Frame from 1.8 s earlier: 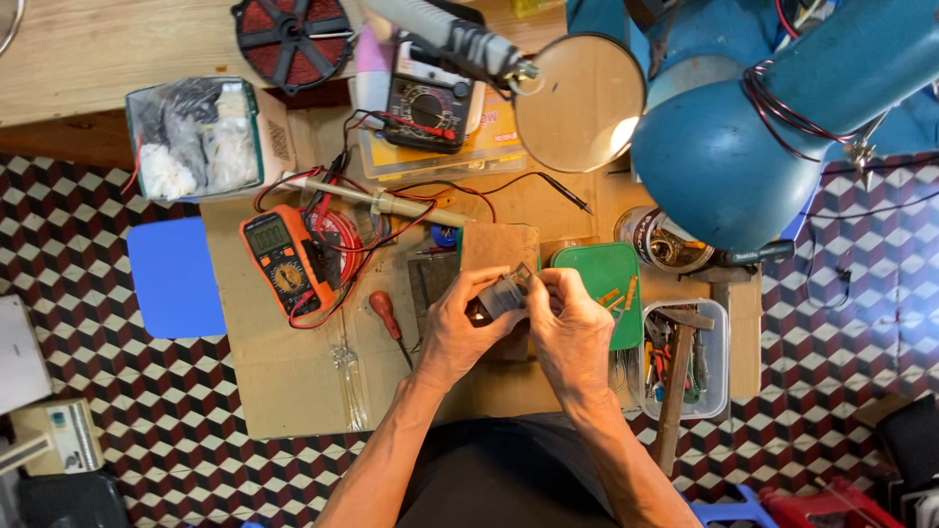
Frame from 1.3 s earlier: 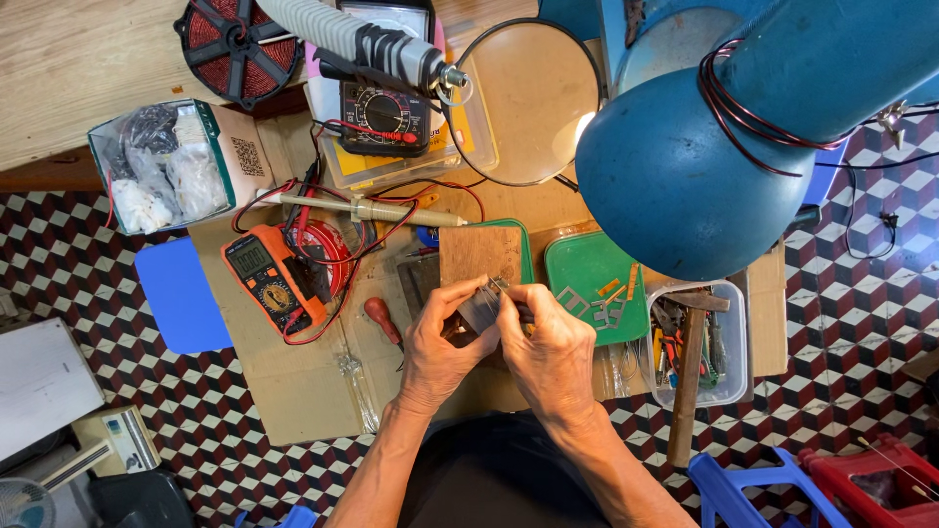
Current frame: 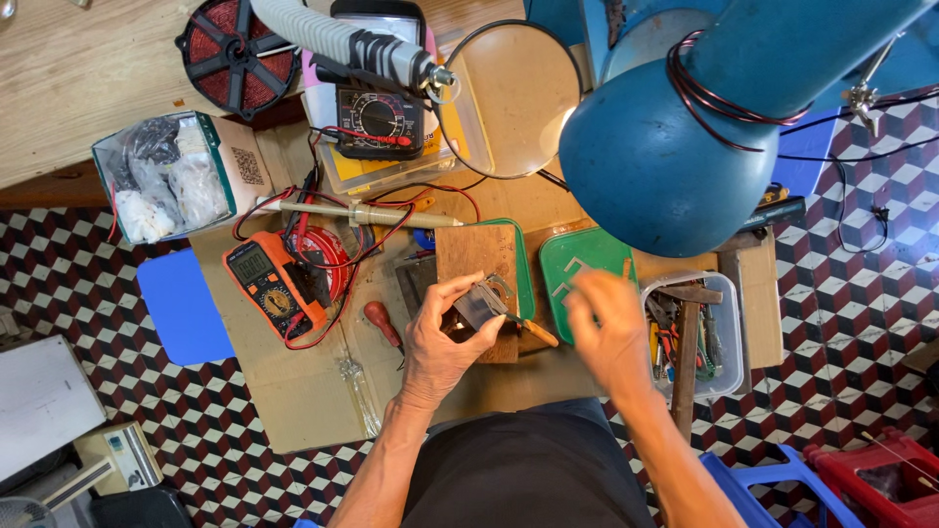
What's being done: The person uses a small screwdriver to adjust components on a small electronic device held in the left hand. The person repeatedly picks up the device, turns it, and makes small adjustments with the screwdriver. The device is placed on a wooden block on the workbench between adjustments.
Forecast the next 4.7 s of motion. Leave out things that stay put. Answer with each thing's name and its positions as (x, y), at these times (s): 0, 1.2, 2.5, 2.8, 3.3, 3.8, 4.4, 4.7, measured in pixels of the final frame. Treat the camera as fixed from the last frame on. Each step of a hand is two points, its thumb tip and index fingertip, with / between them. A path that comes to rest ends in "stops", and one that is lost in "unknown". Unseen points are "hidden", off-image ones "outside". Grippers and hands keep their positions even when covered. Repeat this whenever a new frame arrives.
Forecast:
right hand: (574, 299)/(579, 281) (538, 358)/(540, 333) (537, 348)/(550, 364) (537, 346)/(549, 364) (538, 345)/(553, 363) (545, 347)/(554, 360) (543, 345)/(550, 352) (542, 343)/(552, 349)

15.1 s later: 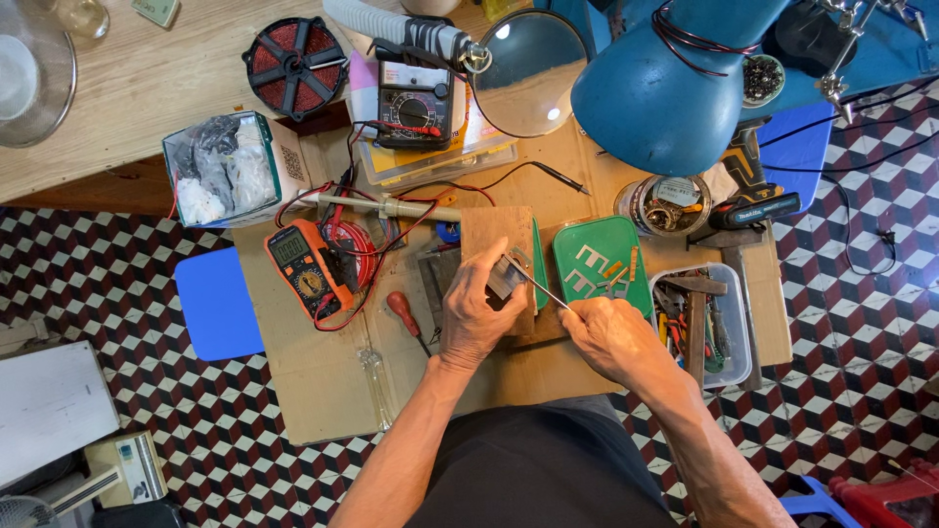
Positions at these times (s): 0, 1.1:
left hand: (519, 285)/(502, 241) (505, 261)/(499, 249)
right hand: (564, 309)/(577, 332) (561, 319)/(563, 316)

